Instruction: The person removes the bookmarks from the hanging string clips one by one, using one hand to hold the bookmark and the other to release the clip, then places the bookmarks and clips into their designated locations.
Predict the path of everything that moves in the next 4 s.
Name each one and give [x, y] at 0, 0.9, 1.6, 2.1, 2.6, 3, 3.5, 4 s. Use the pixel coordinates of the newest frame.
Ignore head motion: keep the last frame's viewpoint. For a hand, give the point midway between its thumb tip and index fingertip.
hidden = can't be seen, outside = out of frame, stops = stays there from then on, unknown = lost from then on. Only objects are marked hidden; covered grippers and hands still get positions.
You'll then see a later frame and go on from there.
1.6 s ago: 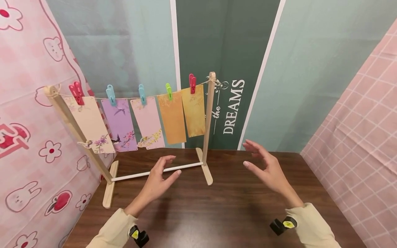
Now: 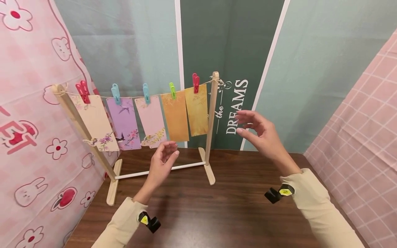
left hand: [180, 148] [182, 141] [182, 138] [186, 139] [188, 138] [189, 137] [190, 135] [193, 134]
right hand: [243, 122] [238, 98] [225, 89] [221, 85] [216, 82] [211, 80] [208, 79] [203, 77]

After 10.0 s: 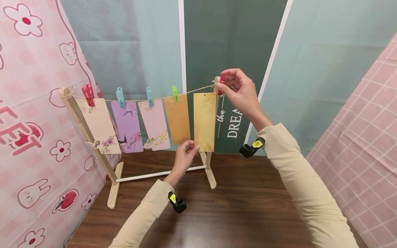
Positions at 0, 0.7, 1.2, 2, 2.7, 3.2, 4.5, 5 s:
yellow bookmark: [204, 122] [205, 123] [207, 125] [209, 130] [207, 135] [204, 138] [196, 153] [193, 159]
red clothespin: [221, 85] [230, 92] [234, 95] [242, 104] [249, 110] [252, 118] [258, 136] [262, 143]
left hand: [202, 147] [203, 149] [204, 152] [205, 157] [202, 161] [200, 165] [191, 181] [188, 186]
right hand: [224, 79] [233, 85] [238, 89] [246, 100] [253, 108] [257, 117] [265, 135] [269, 144]

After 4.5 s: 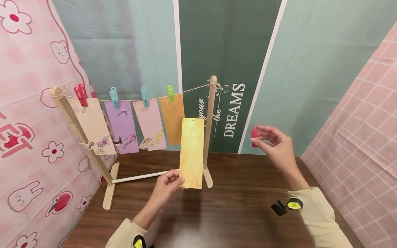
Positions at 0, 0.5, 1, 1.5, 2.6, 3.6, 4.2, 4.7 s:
yellow bookmark: [192, 153] [190, 159] [187, 165] [186, 169] [183, 179] [177, 188] [175, 194] [174, 198]
red clothespin: [254, 136] [258, 143] [259, 146] [258, 150] [258, 163] [255, 178] [255, 182] [254, 186]
left hand: [188, 181] [184, 187] [181, 193] [180, 197] [178, 207] [172, 215] [171, 219] [171, 223]
right hand: [261, 134] [265, 143] [266, 147] [265, 152] [265, 166] [261, 182] [261, 185] [260, 189]

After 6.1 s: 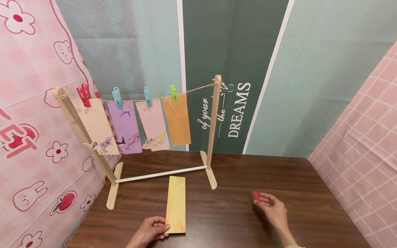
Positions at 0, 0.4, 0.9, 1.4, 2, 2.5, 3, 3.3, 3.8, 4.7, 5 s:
red clothespin: [256, 196] [256, 198] [257, 200] [257, 203] [257, 205] [257, 206] stops
left hand: [172, 230] [172, 232] [172, 231] [171, 234] [170, 235] [170, 236] [170, 234] [169, 229] [166, 218] [164, 202] [163, 198]
right hand: [263, 200] [263, 202] [264, 205] [265, 208] [265, 209] [264, 210] [266, 208] [267, 202] [268, 195] [267, 182] [266, 179]

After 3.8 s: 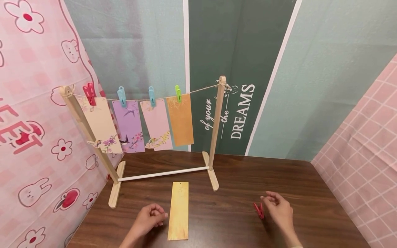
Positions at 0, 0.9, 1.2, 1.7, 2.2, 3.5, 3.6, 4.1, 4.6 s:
left hand: [168, 218] [166, 201] [165, 198] [166, 194] [163, 189] [167, 182] [167, 181] [168, 176] [172, 173]
right hand: [270, 197] [270, 185] [269, 182] [268, 178] [266, 174] [256, 160] [254, 159] [250, 153] [244, 149]

